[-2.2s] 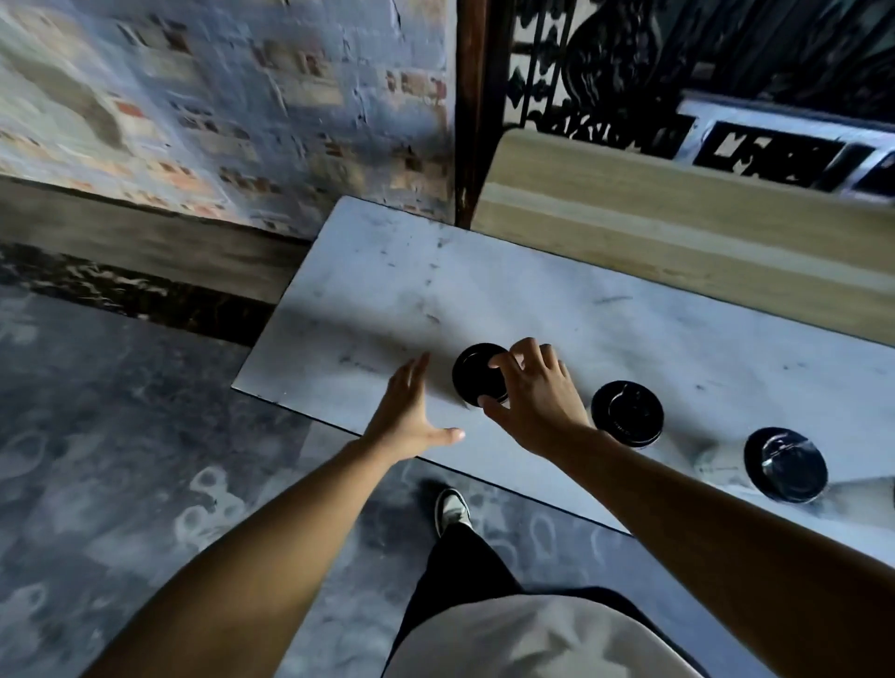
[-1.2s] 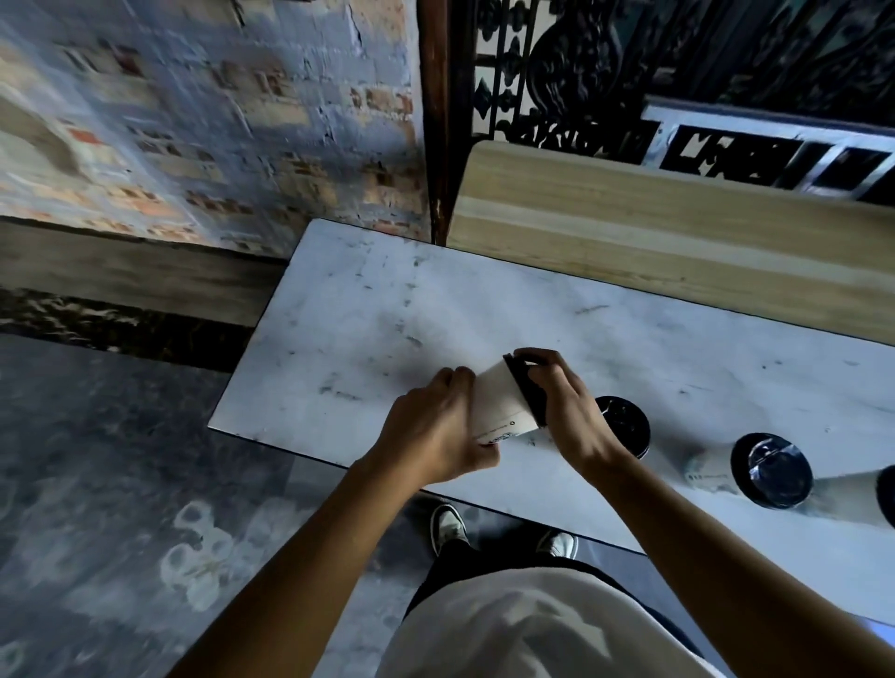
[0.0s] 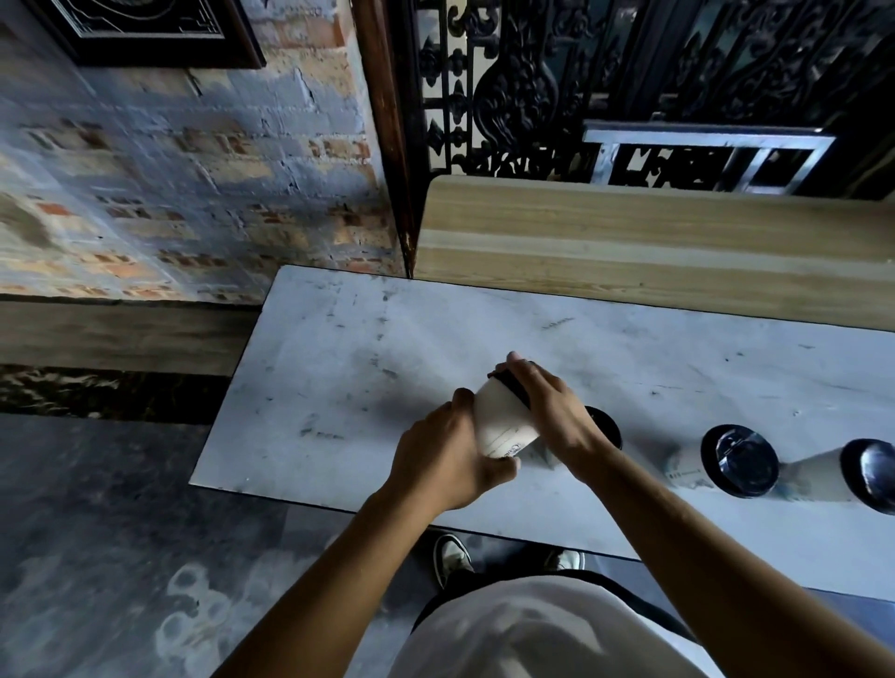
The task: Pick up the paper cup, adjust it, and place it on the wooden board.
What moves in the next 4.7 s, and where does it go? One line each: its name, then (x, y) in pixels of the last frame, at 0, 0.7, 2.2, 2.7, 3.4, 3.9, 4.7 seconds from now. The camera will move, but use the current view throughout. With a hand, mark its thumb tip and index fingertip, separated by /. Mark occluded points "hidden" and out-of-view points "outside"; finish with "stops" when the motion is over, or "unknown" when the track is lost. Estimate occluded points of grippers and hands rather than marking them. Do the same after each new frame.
white paper cup with black lid: (503, 414) (490, 432) (490, 420) (495, 416) (499, 414) (496, 408) (500, 394)
left hand: (521, 450)/(473, 418) (475, 395)/(487, 410) (451, 415)/(462, 402) (470, 418)/(464, 403) (469, 411)/(465, 397) (472, 415)/(462, 389) (482, 407)/(474, 384)
right hand: (517, 351)/(492, 372) (521, 404)/(493, 386) (525, 407)/(513, 387) (530, 411)/(516, 395) (525, 419)/(510, 396) (527, 426)/(520, 389) (525, 425)/(524, 367)

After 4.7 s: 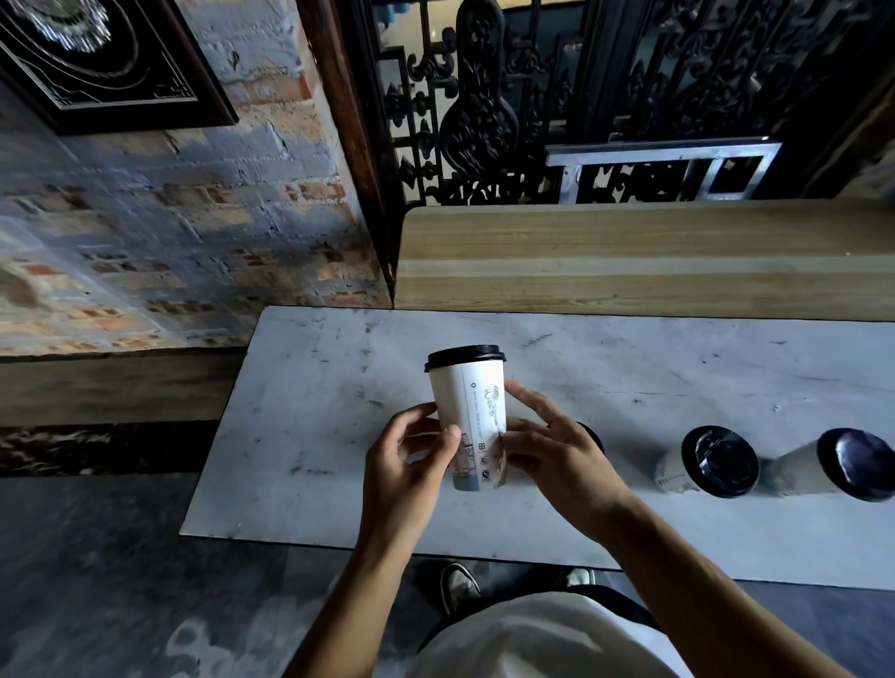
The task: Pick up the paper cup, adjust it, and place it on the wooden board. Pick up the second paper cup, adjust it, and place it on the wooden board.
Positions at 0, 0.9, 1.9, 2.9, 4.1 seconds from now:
white paper cup with black lid: (471, 417) (479, 346) (415, 235) (416, 244) (416, 244)
white paper cup with black lid: (592, 439) (592, 439) (592, 439) (592, 439) (564, 452)
left hand: (456, 431)/(448, 409) (473, 373)/(451, 351) (411, 263)/(402, 243) (417, 353)/(451, 326) (565, 501)/(532, 441)
right hand: (501, 445)/(498, 387) (495, 383)/(490, 337) (425, 264)/(430, 240) (500, 306)/(502, 278) (590, 400)/(580, 397)

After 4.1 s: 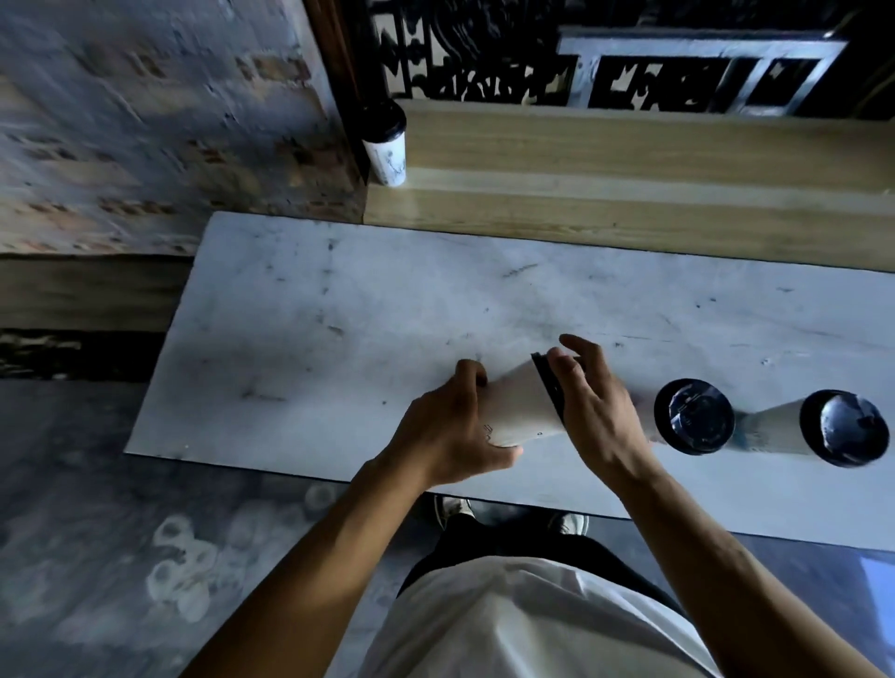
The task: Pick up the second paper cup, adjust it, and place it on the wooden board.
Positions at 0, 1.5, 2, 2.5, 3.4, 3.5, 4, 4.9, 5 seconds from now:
white paper cup with black lid: (520, 403) (586, 394) (606, 393) (619, 373) (632, 361) (643, 361) (622, 352) (636, 337) (636, 335)
left hand: (519, 451)/(490, 385) (566, 349)/(586, 360) (575, 351)/(556, 378) (586, 349)/(567, 328) (558, 352)/(573, 327) (575, 349)/(574, 329) (583, 353)/(549, 328) (599, 362)/(584, 323) (587, 357)/(579, 322)
right hand: (558, 346)/(551, 341) (609, 384)/(598, 316) (617, 384)/(607, 326) (638, 368)/(630, 307) (639, 362)/(619, 330) (646, 363)/(632, 327) (638, 359)/(625, 316) (645, 350)/(638, 311) (642, 355)/(641, 306)

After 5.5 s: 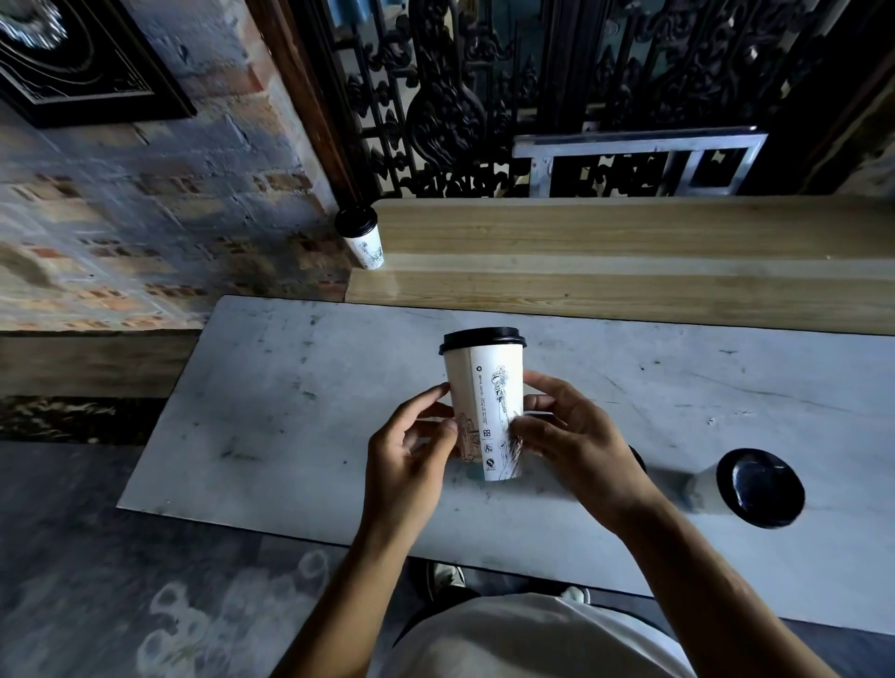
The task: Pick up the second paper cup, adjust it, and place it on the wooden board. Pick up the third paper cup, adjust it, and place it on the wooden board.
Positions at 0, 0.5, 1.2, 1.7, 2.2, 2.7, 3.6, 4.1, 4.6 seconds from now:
white paper cup with black lid: (487, 403) (497, 388) (446, 234) stops
white paper cup with black lid: (636, 461) (636, 461) (636, 461) (636, 461) (636, 461) (636, 461) (639, 486) (625, 485) (602, 478)
left hand: (451, 425)/(450, 389) (469, 413)/(458, 378) (438, 277)/(431, 252) (443, 274)/(437, 257) (439, 282)/(419, 259) (482, 423)/(510, 406) (640, 534)/(598, 477) (608, 532)/(582, 474) (617, 446)/(599, 464)
right hand: (517, 425)/(514, 379) (516, 412)/(509, 371) (454, 266)/(461, 239) (462, 266)/(467, 246) (470, 274)/(485, 248) (587, 357)/(584, 339) (676, 438)/(635, 424) (655, 439)/(610, 432) (656, 424)/(618, 410)

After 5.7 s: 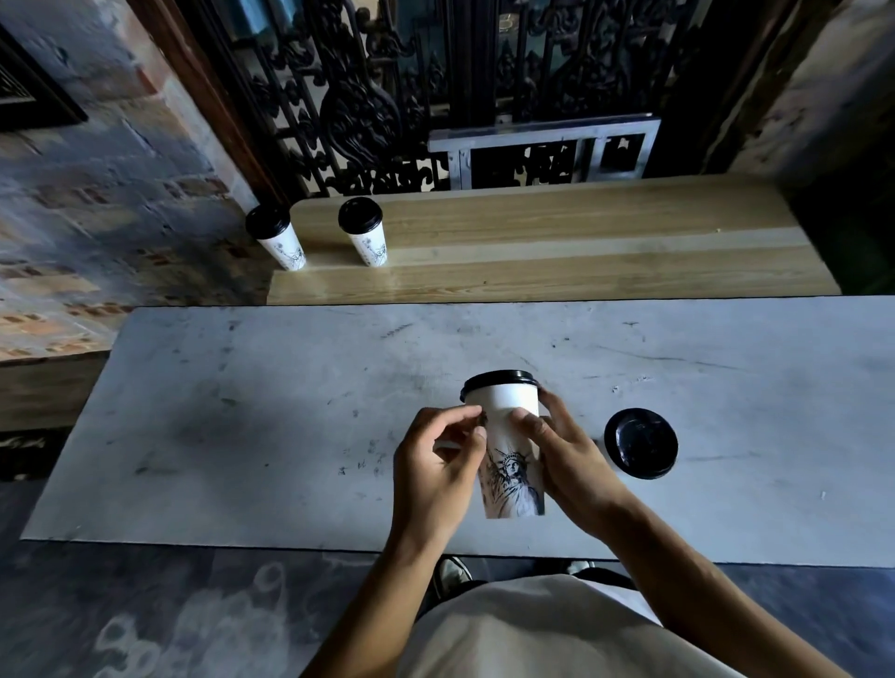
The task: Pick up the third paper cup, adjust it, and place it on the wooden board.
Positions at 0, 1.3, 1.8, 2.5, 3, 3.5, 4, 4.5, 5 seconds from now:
white paper cup with black lid: (506, 443) (499, 441) (503, 434) (494, 440) (498, 431) (510, 349) (467, 227) stops
left hand: (477, 430)/(479, 413) (466, 440)/(464, 423) (468, 441)/(466, 412) (453, 453)/(457, 421) (478, 444)/(466, 414) (496, 382)/(481, 342) (464, 263)/(455, 241) (454, 267)/(452, 250) (461, 299)/(454, 274)
right hand: (511, 411)/(518, 388) (535, 428)/(515, 400) (534, 431)/(521, 397) (523, 450)/(510, 408) (520, 455)/(520, 407) (513, 388)/(512, 356) (475, 265)/(479, 236) (468, 265)/(472, 248) (520, 282)/(523, 255)

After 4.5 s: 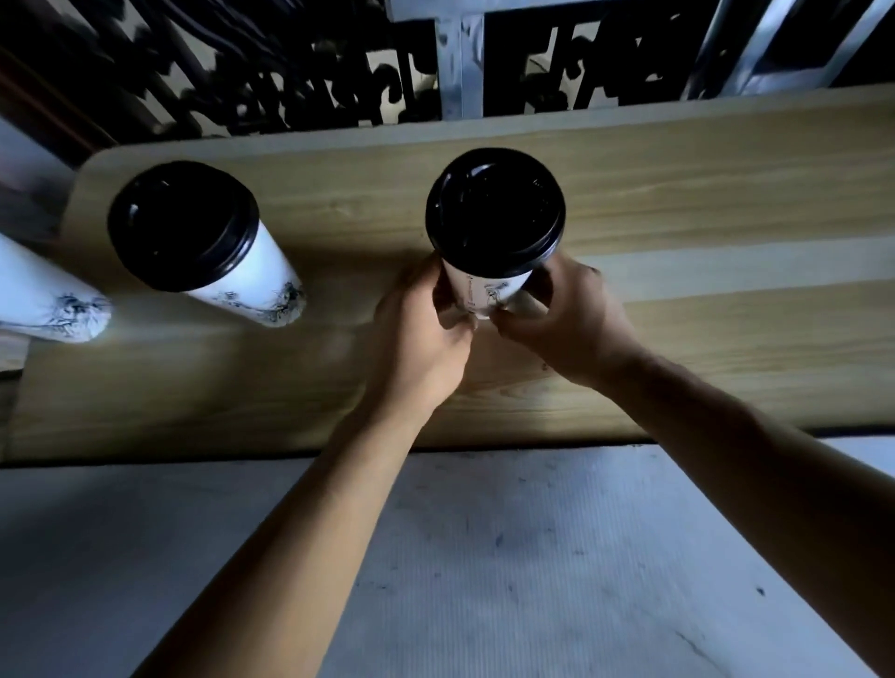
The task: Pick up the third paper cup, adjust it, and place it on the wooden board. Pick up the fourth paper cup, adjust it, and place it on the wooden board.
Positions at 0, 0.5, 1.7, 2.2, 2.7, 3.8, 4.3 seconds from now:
left hand: (467, 320)/(461, 280) (504, 462)/(482, 388) unknown
right hand: (502, 318)/(512, 280) (692, 437)/(685, 337) unknown

